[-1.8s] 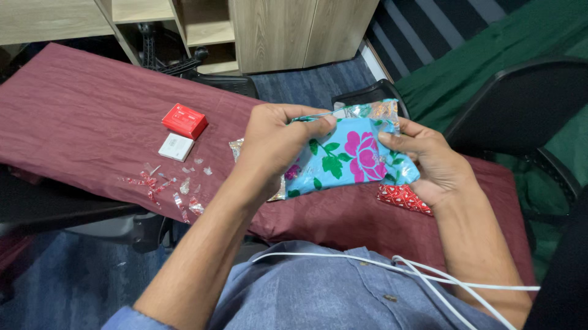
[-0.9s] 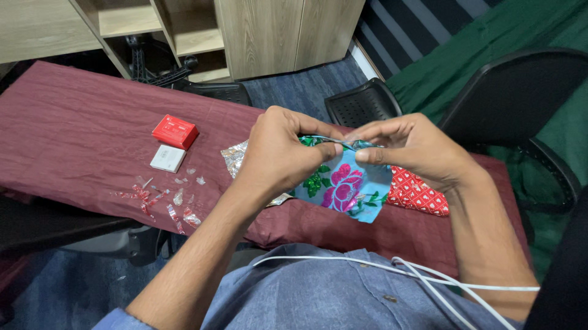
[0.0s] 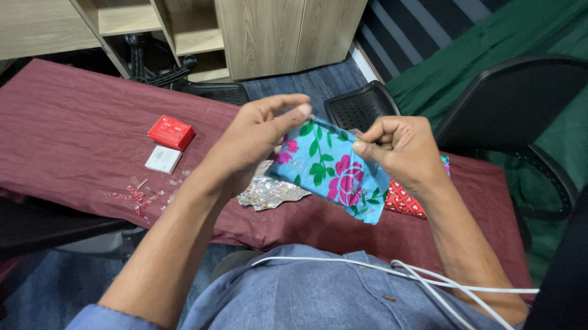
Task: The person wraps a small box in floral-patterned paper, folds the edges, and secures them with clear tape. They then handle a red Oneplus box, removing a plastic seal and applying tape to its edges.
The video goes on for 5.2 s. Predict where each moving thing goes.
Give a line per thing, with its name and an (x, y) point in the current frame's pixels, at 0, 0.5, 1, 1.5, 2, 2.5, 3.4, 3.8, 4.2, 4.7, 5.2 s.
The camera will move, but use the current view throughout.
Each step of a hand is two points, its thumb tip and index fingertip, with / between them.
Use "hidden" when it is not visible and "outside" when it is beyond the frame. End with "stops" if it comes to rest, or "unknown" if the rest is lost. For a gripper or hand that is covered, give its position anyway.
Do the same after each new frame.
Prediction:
small box wrapped in blue floral paper: (329, 169) (331, 159) (334, 128) (307, 123) (292, 124) (279, 128) (304, 137) (306, 142) (306, 151) (311, 147) (309, 146)
left hand: (310, 107)/(318, 101) (302, 108)/(306, 118) (286, 81)/(312, 86) (304, 71)/(315, 89) (278, 75)/(295, 98) (263, 72)/(273, 88) (273, 121)/(293, 135) (272, 125)/(283, 118) (301, 80)/(284, 92) (310, 116)/(309, 120) (309, 111)/(309, 104)
right hand: (356, 147)/(359, 145) (351, 138)/(354, 136) (364, 123)/(365, 122) (334, 124)/(333, 122) (302, 149)/(306, 129) (296, 154)/(296, 127) (311, 171)/(332, 123) (315, 181)/(330, 125) (329, 185)/(332, 129) (330, 183)/(344, 113) (328, 180)/(334, 120)

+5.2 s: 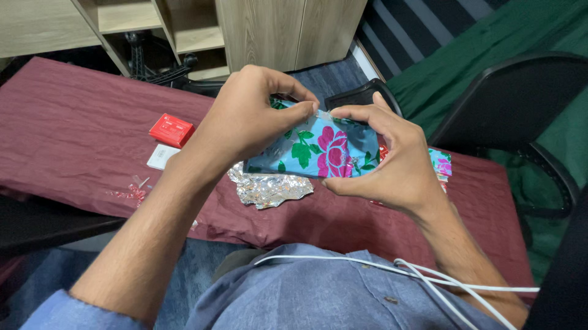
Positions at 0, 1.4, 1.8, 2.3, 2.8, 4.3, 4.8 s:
small box wrapped in blue floral paper: (311, 145) (329, 138) (338, 137) (341, 127) (321, 138) stops
left hand: (311, 109)/(311, 102) (333, 129)/(331, 118) (330, 128)/(333, 122) (332, 150)/(328, 146) (342, 104)/(326, 98) (339, 103)/(337, 97) (343, 108)/(328, 111)
right hand: (329, 180)/(336, 119) (333, 168)/(339, 106) (332, 164)/(340, 107) (338, 167)/(347, 108) (333, 165)/(345, 110) (324, 163)/(386, 64) (326, 168)/(383, 75)

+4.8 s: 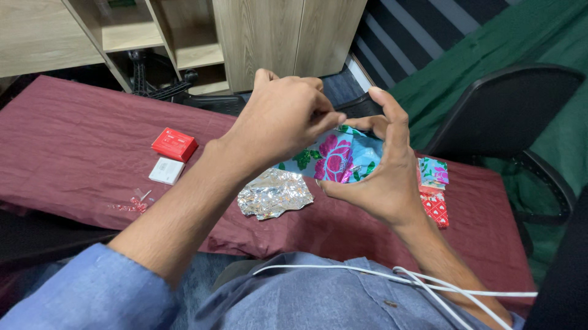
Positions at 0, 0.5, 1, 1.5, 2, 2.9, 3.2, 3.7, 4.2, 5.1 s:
small box wrapped in blue floral paper: (322, 153) (324, 153) (343, 107) (317, 124) (312, 119) (336, 162) (339, 171) (345, 164) (345, 169) (359, 157)
left hand: (339, 122)/(324, 124) (336, 152)/(330, 125) (337, 119)/(306, 115) (311, 127)/(311, 135) (310, 132)/(308, 129) (332, 134)/(335, 141) (340, 141)/(340, 139) (324, 129)/(314, 104) (328, 125)/(335, 114) (324, 89)/(313, 78)
right hand: (323, 179)/(376, 90) (324, 177)/(380, 94) (335, 138)/(420, 80) (380, 120)/(367, 124) (390, 110)/(363, 122) (386, 116)/(383, 105) (357, 140)/(355, 135) (352, 145)/(364, 128) (355, 154)/(361, 133) (371, 142)/(384, 119)

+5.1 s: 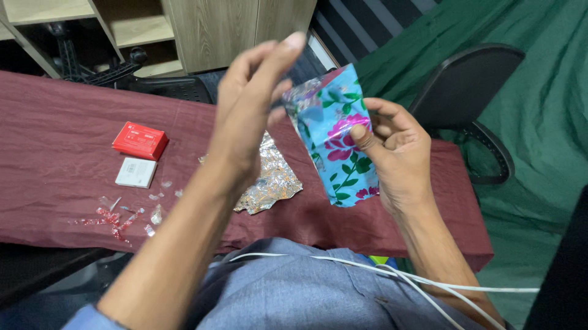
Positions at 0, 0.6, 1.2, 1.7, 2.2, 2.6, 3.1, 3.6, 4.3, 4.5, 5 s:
small box wrapped in blue floral paper: (338, 143) (322, 149) (320, 149) (314, 158) (318, 162) (323, 168) (321, 166) (326, 152) (320, 147) (320, 139) (313, 140)
left hand: (301, 70)/(284, 56) (311, 105)/(292, 113) (305, 110)/(312, 115) (310, 113)/(308, 103) (321, 114)/(321, 99) (321, 124)/(327, 107) (309, 121)/(319, 107) (295, 89)/(299, 70) (313, 101)/(308, 67) (306, 98)/(295, 87) (299, 113)/(283, 109)
right hand: (351, 127)/(361, 102) (328, 128)/(337, 107) (339, 120)/(343, 108) (328, 126)/(328, 117) (331, 119)/(328, 113) (340, 121)/(348, 105) (334, 128)/(332, 113) (349, 120)/(353, 113) (340, 97)/(337, 91) (341, 104)/(367, 57) (333, 117)/(350, 87)

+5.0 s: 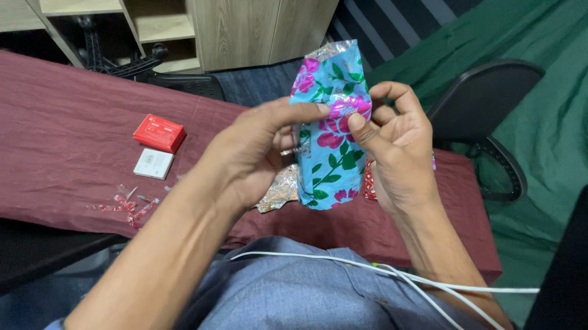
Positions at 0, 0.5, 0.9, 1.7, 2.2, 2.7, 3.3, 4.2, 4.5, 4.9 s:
small box wrapped in blue floral paper: (332, 140) (322, 152) (322, 161) (334, 169) (341, 163) (342, 159) (342, 165) (340, 154) (344, 164) (343, 169)
left hand: (321, 112)/(305, 108) (304, 104)/(307, 116) (306, 117)/(289, 94) (319, 101)/(318, 105) (333, 118)/(333, 103) (337, 112)/(336, 90) (329, 92)/(325, 82) (339, 96)/(344, 92) (349, 108)/(351, 85) (340, 115)/(346, 99)
right hand: (354, 119)/(372, 91) (337, 127)/(363, 96) (336, 135)/(339, 115) (350, 142)/(339, 129) (362, 132)/(353, 122) (369, 130)/(360, 120) (364, 136)/(349, 125) (364, 118)/(354, 109) (366, 109)/(354, 100) (357, 117)/(346, 109)

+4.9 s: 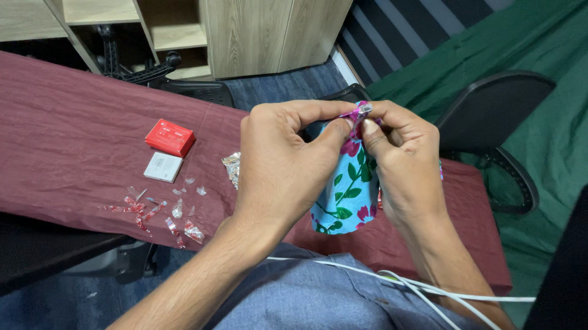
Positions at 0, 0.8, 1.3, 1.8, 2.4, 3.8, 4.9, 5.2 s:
small box wrapped in blue floral paper: (347, 174) (363, 177) (350, 172) (349, 172) (322, 128) (321, 117) (313, 107) (320, 106)
left hand: (344, 121)/(350, 105) (356, 119)/(366, 98) (336, 103)/(355, 97) (341, 112)/(350, 112) (314, 98)/(302, 95) (281, 82)/(263, 75) (292, 84)/(284, 81) (303, 79)/(307, 91)
right hand: (360, 123)/(350, 115) (373, 126)/(370, 83) (363, 125)/(360, 104) (357, 117)/(354, 102) (350, 109)/(348, 126) (345, 131)/(331, 124) (331, 139)/(328, 131) (332, 141)/(331, 133)

